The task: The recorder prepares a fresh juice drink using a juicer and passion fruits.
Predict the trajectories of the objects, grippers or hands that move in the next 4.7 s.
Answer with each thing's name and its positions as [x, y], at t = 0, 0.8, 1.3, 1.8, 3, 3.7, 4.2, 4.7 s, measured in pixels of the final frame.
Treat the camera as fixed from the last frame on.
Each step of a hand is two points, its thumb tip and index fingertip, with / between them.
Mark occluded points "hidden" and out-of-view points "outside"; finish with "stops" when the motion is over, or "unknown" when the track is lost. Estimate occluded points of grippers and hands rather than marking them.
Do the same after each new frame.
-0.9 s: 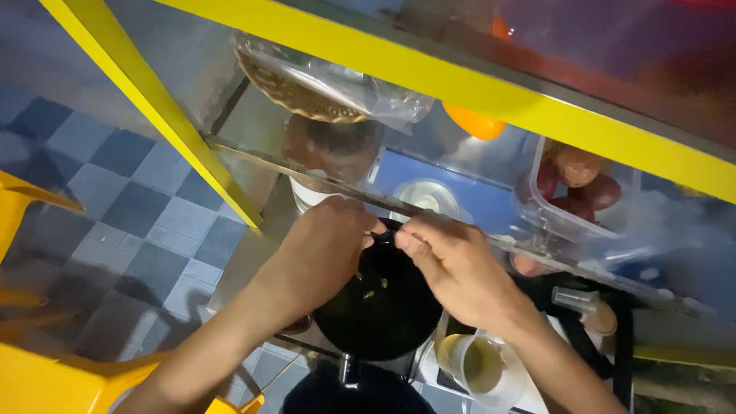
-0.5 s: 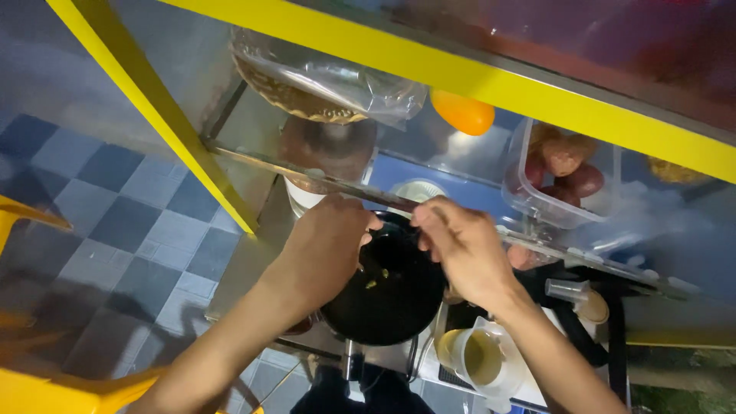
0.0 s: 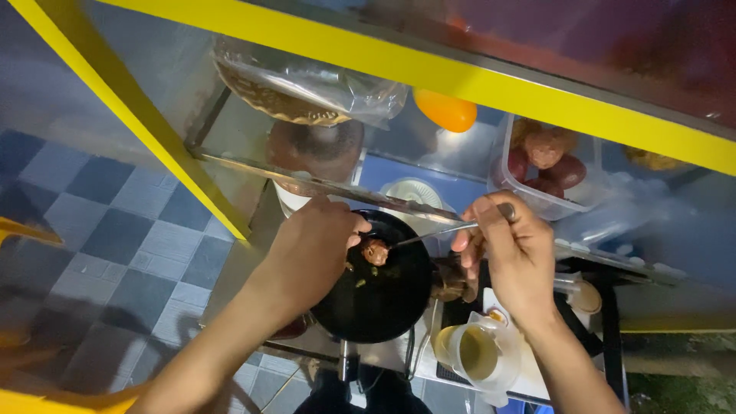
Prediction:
long metal spoon: [437, 232] [426, 265] [573, 303] [580, 365] [647, 346] [490, 303] [417, 302] [411, 270]
passion fruit half: [375, 251] [391, 243] [511, 313] [516, 304] [549, 343] hidden hidden hidden
passion fruit half: hidden hidden hidden [492, 305] [530, 285] [340, 209] [346, 210] [340, 220]
left hand: [353, 239]/[363, 229] [369, 239]/[371, 230] [487, 308]/[498, 301] [548, 337]/[543, 328] [544, 313]/[535, 291] [348, 234]/[343, 200] [350, 228]/[350, 195] [340, 247]/[345, 216]
right hand: [484, 203]/[469, 219] [481, 303]/[474, 295] [693, 341]/[665, 336] [620, 392]/[601, 376] [729, 390]/[703, 388] [467, 291]/[460, 272] [445, 322]/[430, 316] [454, 296]/[447, 290]

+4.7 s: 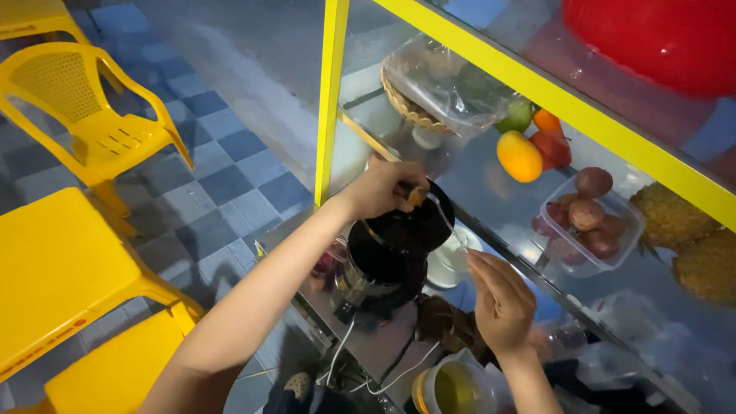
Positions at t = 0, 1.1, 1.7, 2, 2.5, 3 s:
long metal spoon: [453, 230] [461, 236] [455, 238] [485, 225] [464, 214] [459, 225]
passion fruit half: [416, 195] [416, 205] [415, 206] [412, 206] [407, 211] [410, 202]
left hand: [407, 210]/[424, 188] [403, 211]/[422, 205] [405, 214]/[424, 206] [411, 211]/[427, 204] [405, 214]/[424, 208] [412, 212]/[427, 200]
right hand: [474, 269]/[472, 256] [487, 266]/[482, 254] [486, 265]/[477, 254] [511, 224]/[504, 220] [493, 203]/[484, 208] [477, 213]/[470, 221]

